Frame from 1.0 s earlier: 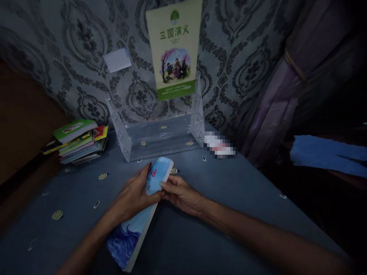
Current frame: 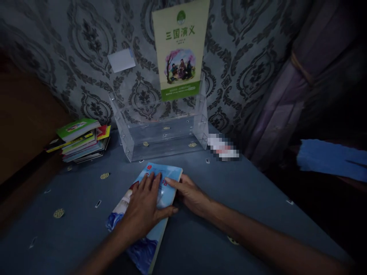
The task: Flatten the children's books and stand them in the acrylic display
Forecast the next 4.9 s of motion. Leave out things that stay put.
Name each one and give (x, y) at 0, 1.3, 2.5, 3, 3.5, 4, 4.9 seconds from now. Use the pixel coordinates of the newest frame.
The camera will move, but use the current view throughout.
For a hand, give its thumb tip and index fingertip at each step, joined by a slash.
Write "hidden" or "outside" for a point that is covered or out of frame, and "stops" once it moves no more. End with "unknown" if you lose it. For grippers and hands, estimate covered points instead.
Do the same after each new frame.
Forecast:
blue fairy-tale paperback book: (143, 212) (174, 199) (175, 195) (175, 196) (173, 198) (171, 204) (163, 204)
left hand: (173, 203)/(160, 172) (185, 173)/(185, 171) (152, 171)/(157, 164) (151, 170)/(154, 165) (151, 169)/(153, 166) (151, 170)/(155, 164) (153, 161)/(152, 164)
right hand: (165, 177)/(161, 177) (161, 188)/(158, 176) (181, 168)/(176, 162) (181, 168)/(177, 161) (180, 169)/(175, 163) (180, 170)/(176, 165) (181, 162)/(178, 161)

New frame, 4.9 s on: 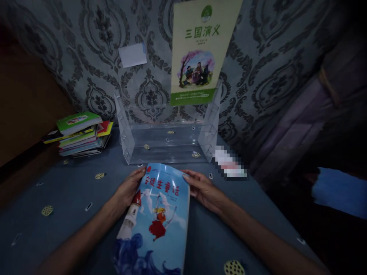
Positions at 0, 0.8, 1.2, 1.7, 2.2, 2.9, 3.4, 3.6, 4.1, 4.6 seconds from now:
blue fairy-tale paperback book: (157, 221) (136, 220) (137, 220) (137, 221) (141, 221) (150, 228) (146, 218) (145, 220) (147, 221) (152, 223)
left hand: (152, 170)/(150, 172) (178, 206)/(172, 182) (176, 200)/(173, 186) (176, 202)/(173, 192) (135, 186)/(140, 178) (137, 182)/(136, 185) (130, 178)/(129, 183) (128, 178)/(131, 181) (135, 183)/(133, 171) (148, 193)/(145, 177)
right hand: (182, 177)/(179, 173) (183, 178)/(177, 186) (186, 174)/(178, 186) (180, 183)/(177, 190) (172, 190)/(174, 190) (169, 177)/(172, 174) (156, 191)/(154, 188) (152, 192)/(152, 188) (155, 193)/(152, 188) (160, 192)/(158, 187)

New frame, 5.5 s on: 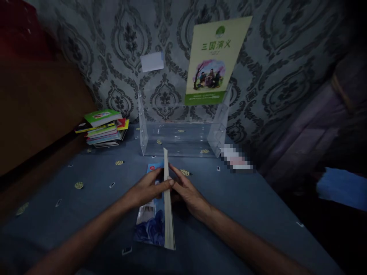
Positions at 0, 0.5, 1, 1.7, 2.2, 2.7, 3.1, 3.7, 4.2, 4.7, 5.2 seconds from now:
blue fairy-tale paperback book: (159, 201) (167, 201) (162, 202) (147, 204) (150, 205) (149, 205) (153, 204) (167, 190) stops
left hand: (175, 180)/(176, 176) (178, 184)/(179, 178) (176, 181)/(173, 179) (179, 181)/(175, 186) (179, 180)/(176, 188) (178, 180)/(176, 190) (175, 199)/(178, 199) (178, 229)/(180, 214) (177, 223)/(181, 216) (163, 209)/(170, 197) (154, 169)/(155, 160)
right hand: (167, 178)/(167, 163) (178, 172)/(169, 169) (175, 187)/(173, 173) (187, 177)/(185, 161) (187, 178)/(184, 162) (188, 177)/(184, 164) (183, 179)/(179, 162) (185, 168)/(178, 167) (179, 198)/(173, 190) (182, 240)/(176, 198) (173, 181)/(176, 166)

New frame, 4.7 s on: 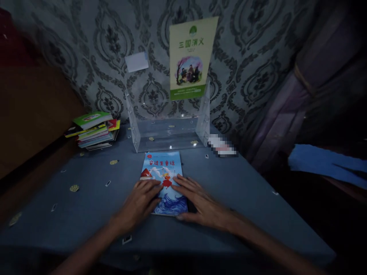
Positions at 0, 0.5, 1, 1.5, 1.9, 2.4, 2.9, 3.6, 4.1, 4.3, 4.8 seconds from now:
blue fairy-tale paperback book: (163, 183) (163, 183) (166, 183) (164, 182) (172, 184) (174, 188) (174, 188) (174, 191) (173, 185) stops
left hand: (158, 197)/(165, 186) (148, 163)/(148, 155) (149, 163)/(152, 162) unknown
right hand: (177, 220)/(170, 186) (166, 172)/(169, 159) (166, 168)/(169, 156) (174, 159)/(174, 149) (178, 155)/(176, 146) (176, 157)/(175, 146) (169, 167)/(167, 158) (175, 165)/(176, 156) (175, 165)/(176, 156) (175, 164)/(176, 156) (187, 195)/(179, 182)

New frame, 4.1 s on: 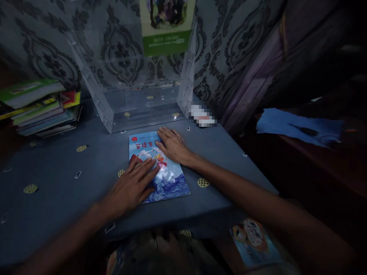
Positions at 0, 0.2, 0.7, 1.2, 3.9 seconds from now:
blue fairy-tale paperback book: (155, 164) (155, 163) (153, 164) (153, 168) (153, 137)
left hand: (153, 185)/(161, 169) (158, 195)/(174, 188) (161, 197)/(176, 189) (138, 161)/(133, 148) (141, 126)/(133, 120)
right hand: (156, 142)/(156, 132) (156, 142)/(157, 132) (169, 172)/(161, 160) (160, 161)/(162, 144) (161, 145)/(159, 118)

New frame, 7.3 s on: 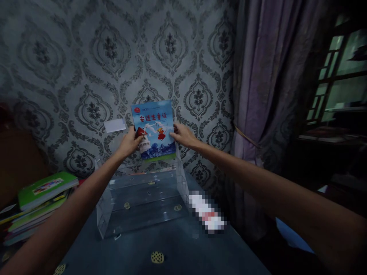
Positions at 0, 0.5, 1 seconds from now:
left hand: (143, 137)/(140, 131) (144, 142)/(143, 139) (141, 143)/(142, 141)
right hand: (170, 134)/(169, 129) (171, 140)/(167, 137) (173, 140)/(167, 137)

